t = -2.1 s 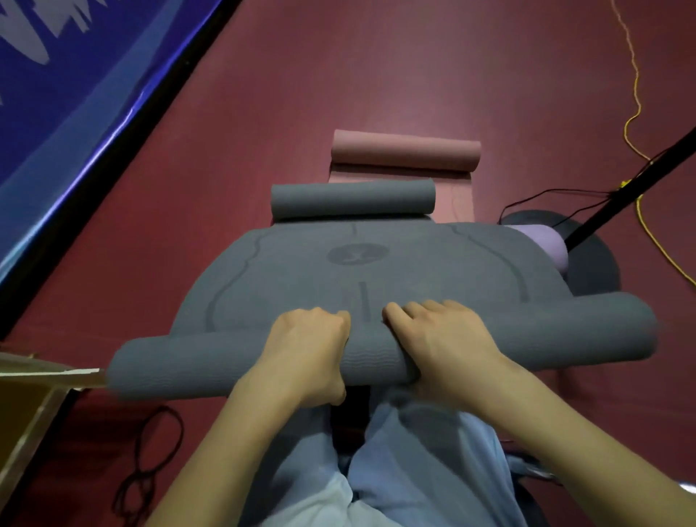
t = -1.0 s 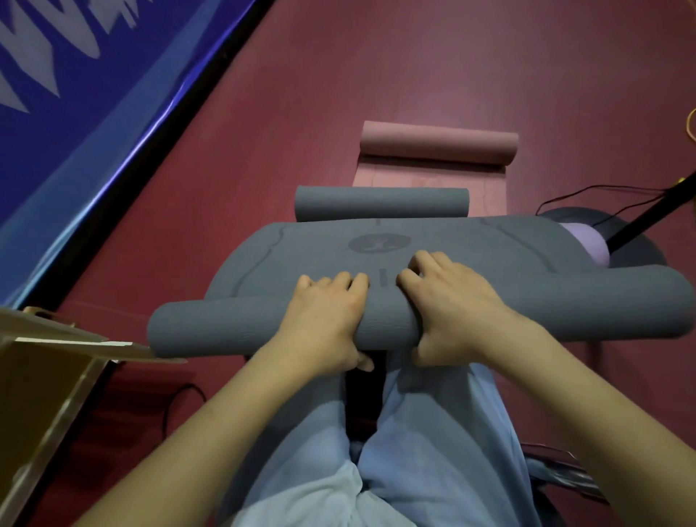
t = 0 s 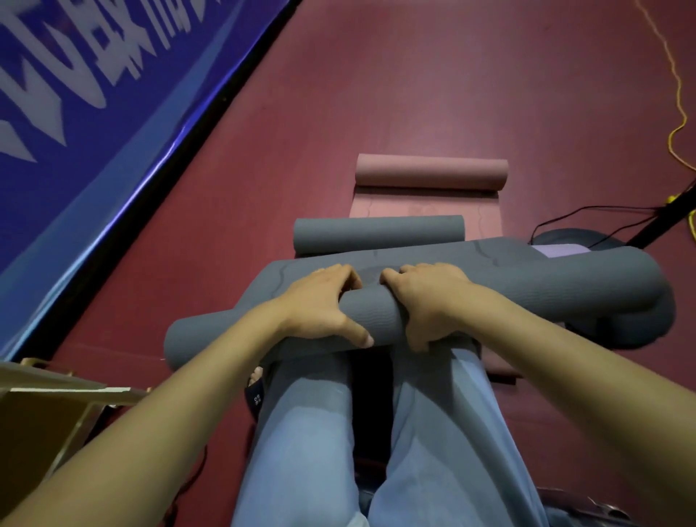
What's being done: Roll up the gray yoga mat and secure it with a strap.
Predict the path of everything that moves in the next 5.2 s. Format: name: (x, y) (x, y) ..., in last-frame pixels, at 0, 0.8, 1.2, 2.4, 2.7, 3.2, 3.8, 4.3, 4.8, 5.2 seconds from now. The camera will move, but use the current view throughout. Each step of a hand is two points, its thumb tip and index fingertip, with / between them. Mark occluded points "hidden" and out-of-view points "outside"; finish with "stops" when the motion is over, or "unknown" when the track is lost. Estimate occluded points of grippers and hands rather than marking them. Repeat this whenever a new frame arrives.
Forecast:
gray yoga mat: (391, 304) (385, 293) (385, 306) (381, 378) (384, 355) (388, 334) (383, 317) (383, 304) stops
left hand: (372, 341)/(360, 296) (354, 348)/(346, 292) (349, 350)/(346, 299) (352, 446)/(348, 376) (358, 420)/(371, 323) (362, 418)/(352, 301) (346, 372)/(353, 312) (358, 352)/(361, 277) (358, 366)/(339, 296) (348, 345)/(340, 293)
right hand: (417, 348)/(392, 290) (404, 334)/(392, 294) (405, 342)/(396, 301) (428, 405)/(415, 364) (417, 395)/(397, 335) (412, 393)/(393, 336) (390, 381)/(386, 301) (404, 342)/(388, 286) (397, 341)/(381, 280) (390, 348)/(380, 277)

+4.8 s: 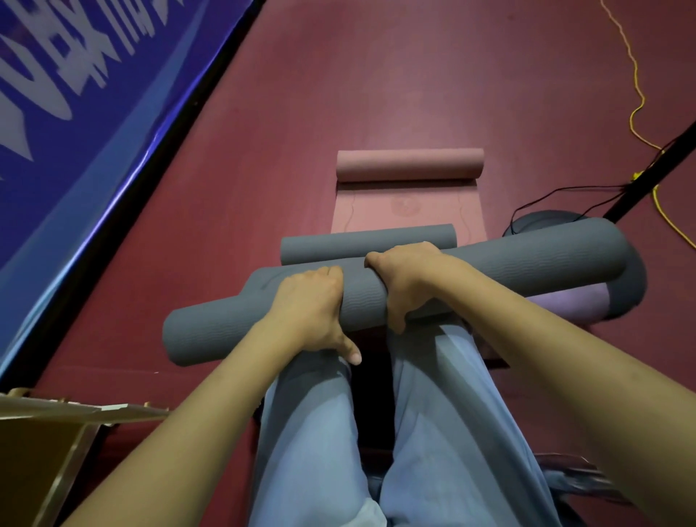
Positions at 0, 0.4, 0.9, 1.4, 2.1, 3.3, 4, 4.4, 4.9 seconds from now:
gray yoga mat: (378, 291) (378, 295) (394, 336) (392, 356) (390, 333) (382, 307) (383, 300) (383, 296) (383, 293)
left hand: (358, 358)/(334, 292) (347, 339)/(335, 289) (366, 397)/(343, 344) (370, 432)/(351, 373) (371, 380)/(373, 312) (364, 365)/(350, 307) (364, 357)/(341, 286) (359, 352)/(348, 275) (348, 343)/(343, 282)
right hand: (394, 331)/(374, 274) (388, 337)/(373, 271) (417, 388)/(394, 312) (414, 418)/(401, 346) (414, 390)/(390, 317) (400, 367)/(381, 279) (409, 341)/(386, 280) (402, 339)/(390, 284) (395, 331)/(384, 267)

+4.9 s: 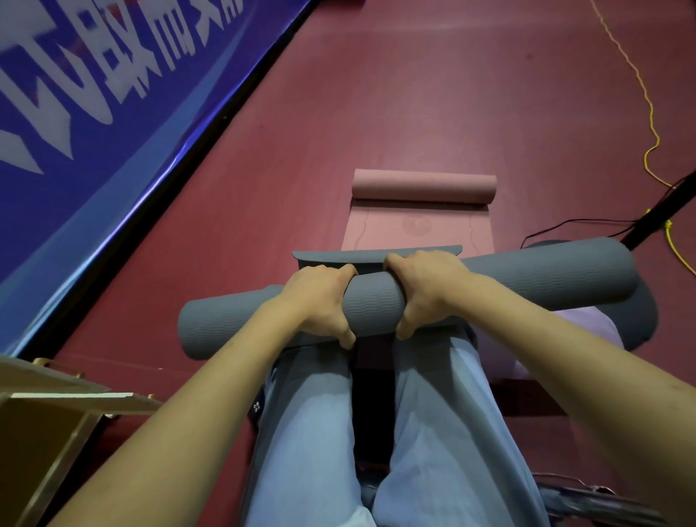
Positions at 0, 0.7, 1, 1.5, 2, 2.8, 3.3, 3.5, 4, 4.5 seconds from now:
gray yoga mat: (389, 300) (400, 357) (392, 343) (395, 320) (395, 314) (393, 291) (393, 293) (399, 291) (402, 301) (412, 338)
left hand: (353, 345)/(352, 287) (359, 424)/(364, 346) (354, 399)/(356, 339) (362, 358)/(355, 296) (361, 374)/(348, 299) (370, 335)/(357, 264) (358, 337)/(348, 275) (358, 336)/(350, 278) (347, 345)/(346, 283) (339, 399)/(341, 330)
right hand: (398, 336)/(392, 275) (419, 411)/(407, 341) (428, 419)/(398, 314) (427, 371)/(395, 297) (417, 356)/(388, 295) (414, 331)/(396, 274) (404, 338)/(392, 273) (449, 331)/(425, 258) (489, 335)/(466, 271) (517, 396)/(483, 318)

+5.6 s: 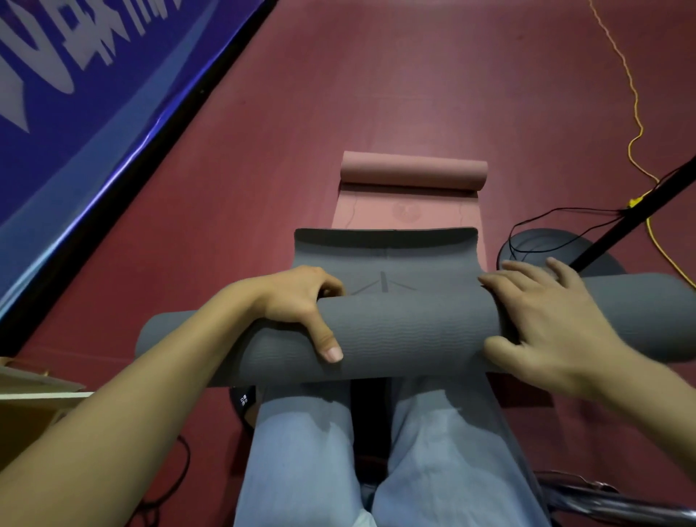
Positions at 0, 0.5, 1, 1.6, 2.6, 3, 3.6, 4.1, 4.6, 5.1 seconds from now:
gray yoga mat: (408, 324) (403, 314) (404, 298) (404, 298) (415, 324) (406, 308) (403, 287) (405, 293) (416, 335) (406, 322)
left hand: (335, 360)/(344, 317) (338, 342)/(345, 283) (346, 334)/(338, 294) (346, 358)/(325, 297) (349, 394)/(340, 345) (346, 329)/(345, 280) (359, 354)/(340, 280) (355, 357)/(347, 275) (355, 408)/(350, 325) (364, 391)/(360, 319)
right hand: (489, 342)/(482, 286) (438, 304)/(473, 295) (424, 270)/(455, 270) (416, 256)/(455, 278) (439, 260)/(470, 280) (420, 268)/(463, 291) (408, 241)/(436, 256) (407, 243)/(436, 265) (428, 287)/(473, 319) (445, 272)/(474, 294)

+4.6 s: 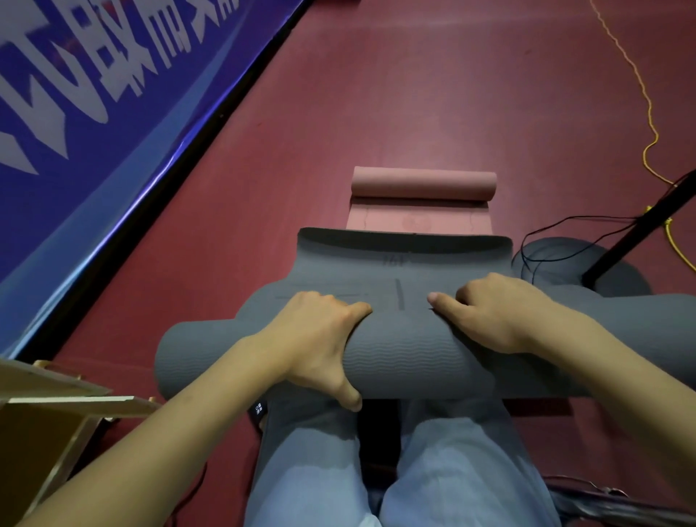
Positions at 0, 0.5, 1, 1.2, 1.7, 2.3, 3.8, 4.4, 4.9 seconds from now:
gray yoga mat: (419, 337) (409, 325) (411, 310) (412, 306) (411, 290) (407, 289) (420, 320) (420, 300) (418, 294)
left hand: (361, 405)/(357, 329) (369, 390)/(366, 323) (361, 343)/(377, 281) (362, 331)/(370, 265) (360, 266)/(353, 276) (357, 346)/(349, 269) (359, 352)/(374, 319) (351, 285)/(355, 266) (371, 296)/(356, 278)
right hand: (429, 292)/(474, 322) (446, 278)/(475, 298) (453, 282)/(464, 283) (447, 272)/(459, 274) (421, 235)/(440, 254) (419, 236)/(439, 253) (457, 270)/(479, 287) (456, 249)/(471, 268) (446, 237)/(468, 263)

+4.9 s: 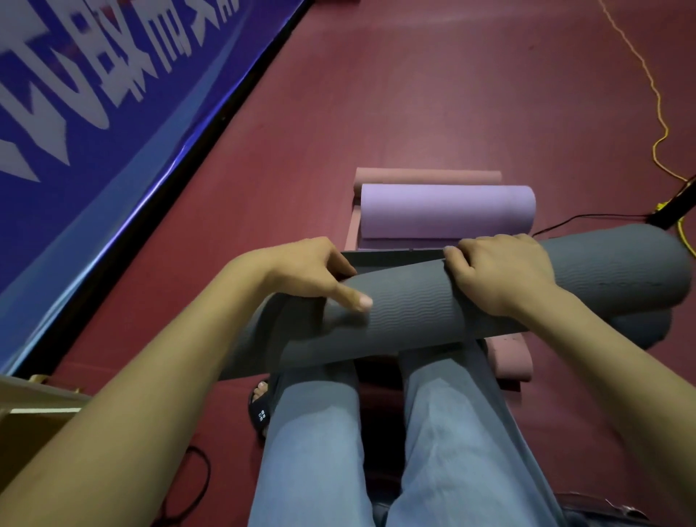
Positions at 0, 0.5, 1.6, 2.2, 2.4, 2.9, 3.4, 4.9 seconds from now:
gray yoga mat: (422, 303) (424, 297) (430, 328) (431, 306) (432, 303) (432, 322) (431, 362) (420, 351)
left hand: (373, 307)/(357, 287) (374, 363)/(349, 294) (362, 359)/(376, 294) (359, 281)/(359, 272) (369, 330)/(357, 269) (358, 392)/(360, 306) (351, 422)/(358, 362) (342, 382)/(362, 335)
right hand: (451, 243)/(474, 270) (447, 236)/(465, 259) (466, 272)/(495, 299) (448, 248)/(474, 279) (443, 240)/(468, 270) (450, 263)/(473, 284) (447, 284)/(465, 294) (429, 293)/(448, 303)

